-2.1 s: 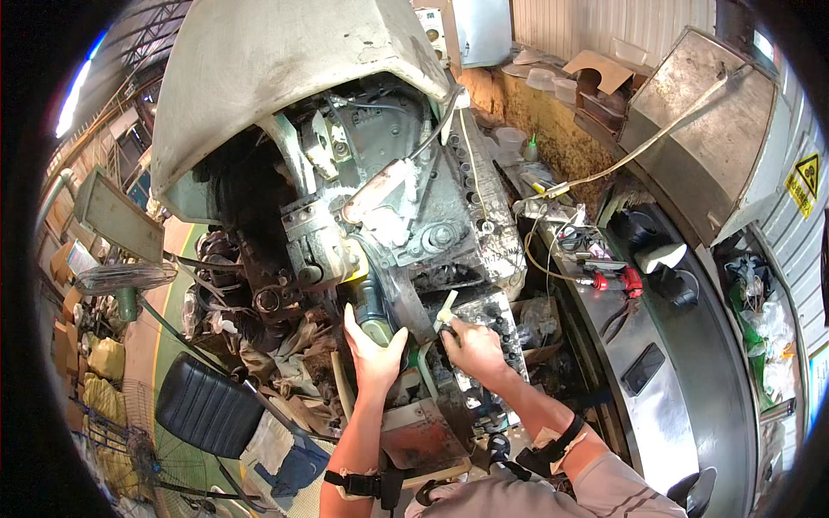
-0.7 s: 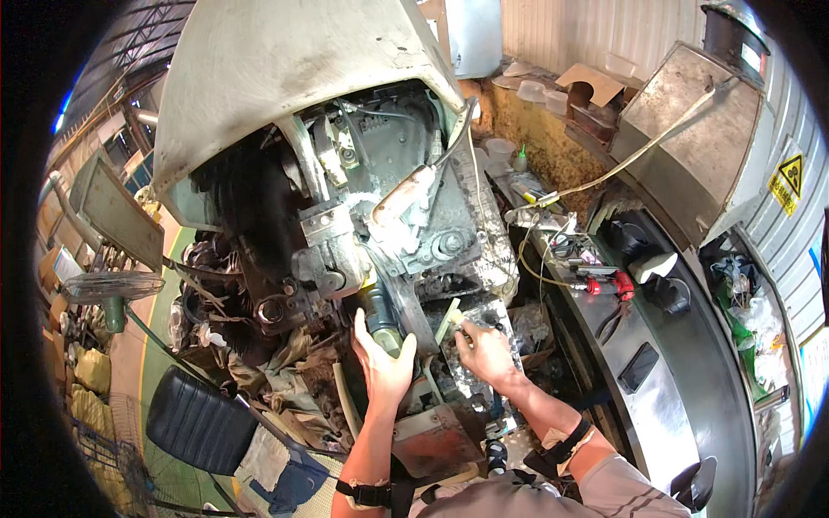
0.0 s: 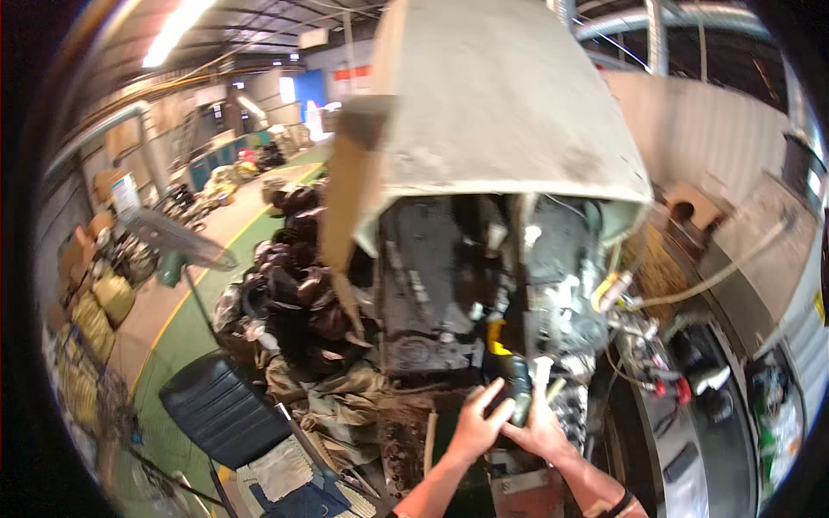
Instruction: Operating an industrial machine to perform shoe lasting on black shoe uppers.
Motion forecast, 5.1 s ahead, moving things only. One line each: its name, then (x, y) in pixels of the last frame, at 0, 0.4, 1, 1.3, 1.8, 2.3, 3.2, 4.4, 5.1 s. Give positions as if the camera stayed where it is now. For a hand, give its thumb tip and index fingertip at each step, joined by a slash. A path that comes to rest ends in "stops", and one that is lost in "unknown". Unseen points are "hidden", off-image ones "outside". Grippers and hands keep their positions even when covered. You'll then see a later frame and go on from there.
black shoe upper on green last: (510, 386) (506, 421) (653, 484) outside hidden hidden hidden hidden hidden
black shoe upper: (714, 404) (714, 404) (714, 404) (714, 404) (714, 404) (714, 404) (693, 509) outside outside
green shoe last with white insole: (710, 379) (710, 379) (710, 379) (710, 379) (710, 379) (710, 379) (708, 384) outside outside
left hand: (509, 405)/(498, 383) (475, 395)/(450, 376) (620, 431)/(612, 427) (660, 485)/(657, 482) (637, 474)/(630, 471) (699, 434)/(712, 403) (680, 402)/(692, 375) (703, 477)/(698, 482) (679, 482)/(671, 483)
right hand: (501, 426)/(541, 369) (507, 454)/(548, 399) outside/(650, 494) outside unknown

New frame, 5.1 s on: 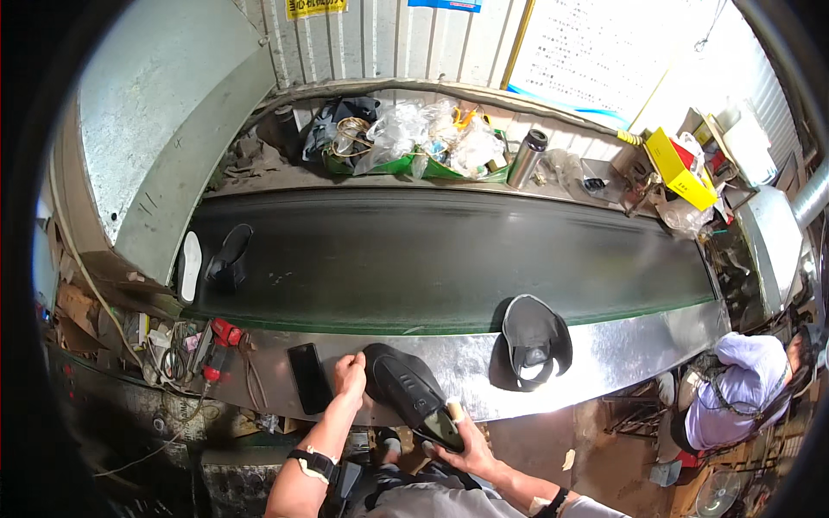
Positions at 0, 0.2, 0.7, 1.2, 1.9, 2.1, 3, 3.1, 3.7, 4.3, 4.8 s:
black shoe upper: (407, 388) (415, 393) (397, 407) (310, 514) outside outside outside outside outside outside outside
green shoe last with white insole: (438, 425) (441, 427) (437, 446) outside outside outside outside stops
left hand: (365, 351)/(363, 358) (403, 351)/(372, 348) (371, 358)/(357, 367) (231, 492)/(237, 495) unknown
right hand: (436, 447)/(452, 407) (442, 449)/(451, 413) (447, 466)/(456, 416) (310, 507)/(293, 479) outside outside outside outside outside outside outside

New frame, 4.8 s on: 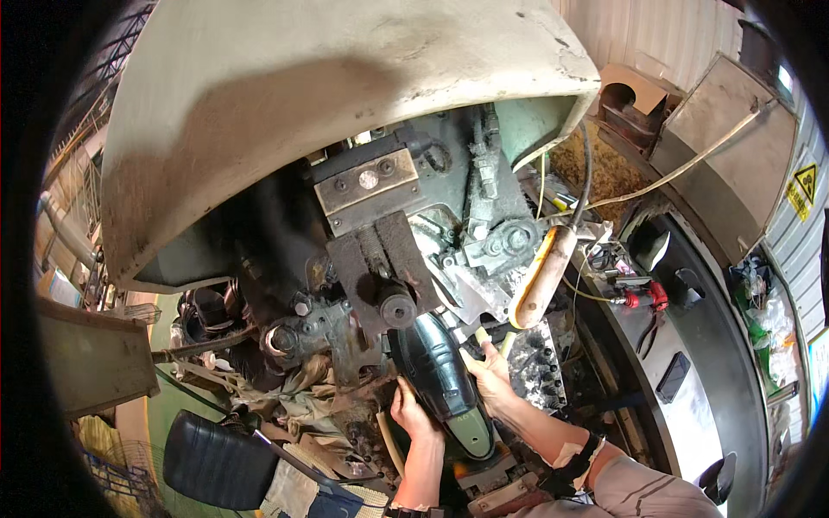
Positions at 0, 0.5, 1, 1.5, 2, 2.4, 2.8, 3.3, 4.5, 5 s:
left hand: (397, 378)/(412, 370) (397, 375)/(416, 360) (396, 379)/(414, 368) (396, 375)/(416, 365) (398, 376)/(413, 369) (379, 389)/(394, 385) (373, 482)/(373, 482) (365, 462)/(360, 458) (475, 402)/(413, 380) (474, 402)/(411, 382)
right hand: (461, 353)/(475, 331) (468, 349)/(471, 332) (465, 360)/(481, 335) (464, 356)/(475, 337) (465, 349)/(476, 335) (483, 357)/(489, 342) (549, 365)/(567, 358) (576, 353)/(584, 339) (520, 396)/(518, 385) (523, 394)/(519, 382)

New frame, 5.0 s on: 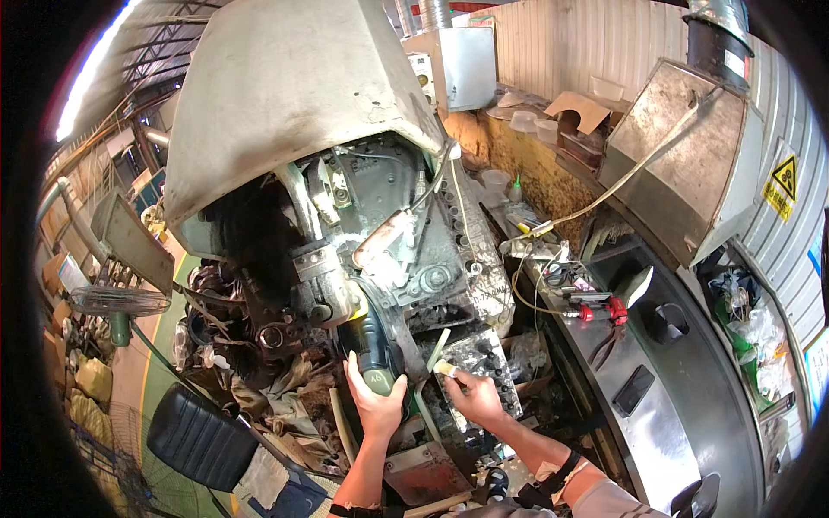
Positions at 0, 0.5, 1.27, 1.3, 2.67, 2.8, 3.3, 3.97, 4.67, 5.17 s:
black shoe upper: (369, 343) (369, 343) (369, 343) (369, 343) (426, 438) (478, 447) (686, 466) hidden hidden hidden
green shoe last with white insole: (377, 381) (377, 381) (377, 381) (377, 381) (471, 502) (501, 498) (686, 484) (745, 510) stops
black shoe upper: (667, 322) (667, 322) (667, 322) (667, 322) (667, 322) (667, 322) (667, 322) (667, 322) (664, 448) (646, 452)
left hand: (402, 381)/(351, 355) (403, 380)/(353, 354) (405, 381)/(355, 354) (405, 381)/(354, 354) (402, 390)/(411, 367) (440, 382)/(459, 375) (603, 429)/(600, 424) (623, 402)/(619, 395) (695, 365)/(696, 361) (677, 341)/(686, 321)
right hand: (449, 380)/(447, 370) (450, 380)/(450, 369) (451, 378)/(452, 368) (451, 378)/(451, 367) outside/(488, 467) outside/(521, 479) (692, 483)/(694, 474) (654, 461)/(667, 446) (680, 463)/(673, 464) (677, 479)/(672, 479)

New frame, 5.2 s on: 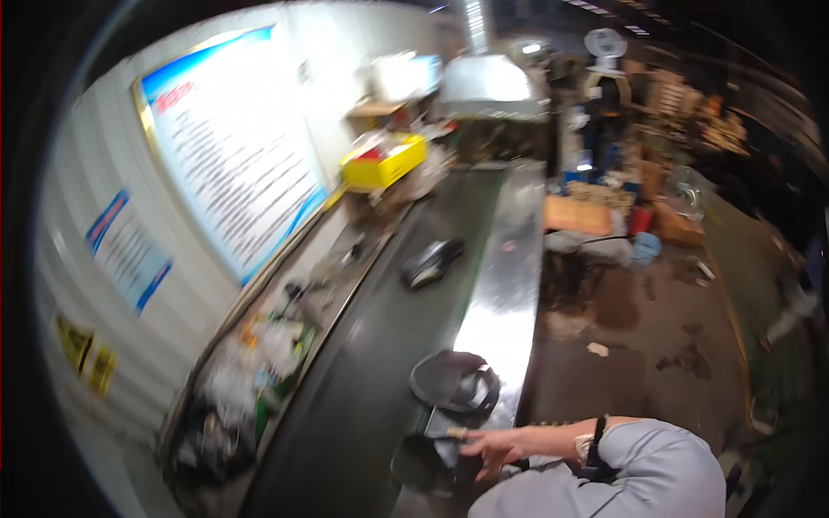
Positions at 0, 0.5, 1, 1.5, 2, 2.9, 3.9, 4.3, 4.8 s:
black shoe upper: (431, 466) (431, 445) (456, 483) (446, 488) (474, 490) outside hidden hidden hidden
green shoe last with white insole: hidden outside (412, 513) (475, 490) (500, 482) hidden hidden hidden hidden
left hand: (305, 502)/(277, 497) outside/(416, 516) (401, 505)/(420, 495) (395, 496)/(391, 501) (430, 487)/(419, 503) unknown
right hand: (460, 448)/(453, 440) (471, 419)/(459, 432) (502, 462)/(485, 456) (496, 502)/(471, 473) (523, 483)/(490, 472) outside unknown

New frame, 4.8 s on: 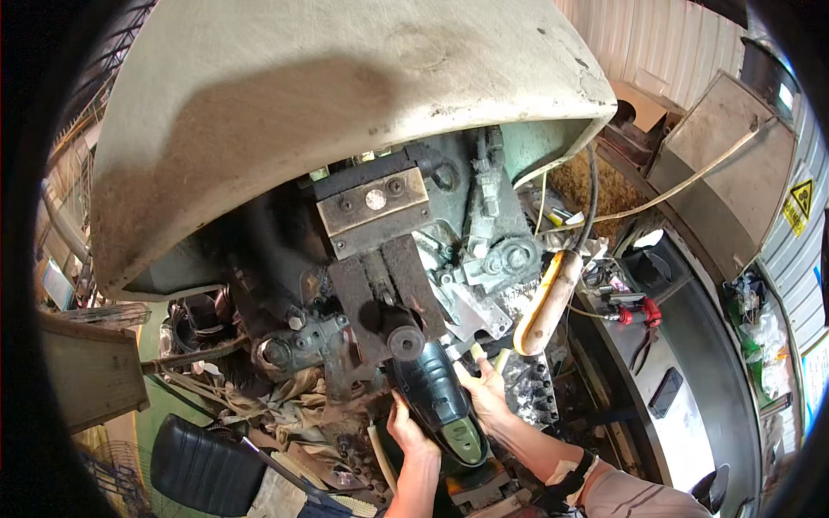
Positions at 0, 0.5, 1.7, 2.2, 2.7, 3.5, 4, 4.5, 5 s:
left hand: (395, 392)/(410, 382) (392, 387)/(412, 376) (395, 389)/(414, 382) (355, 437)/(355, 434) (480, 399)/(415, 377) stops
right hand: (458, 366)/(466, 351) (463, 367)/(470, 347) (470, 375)/(476, 356) (514, 382)/(514, 356) (505, 412)/(507, 391) (500, 409)/(504, 394) (500, 405)/(503, 392) (501, 399)/(505, 389) (510, 391)/(513, 384)

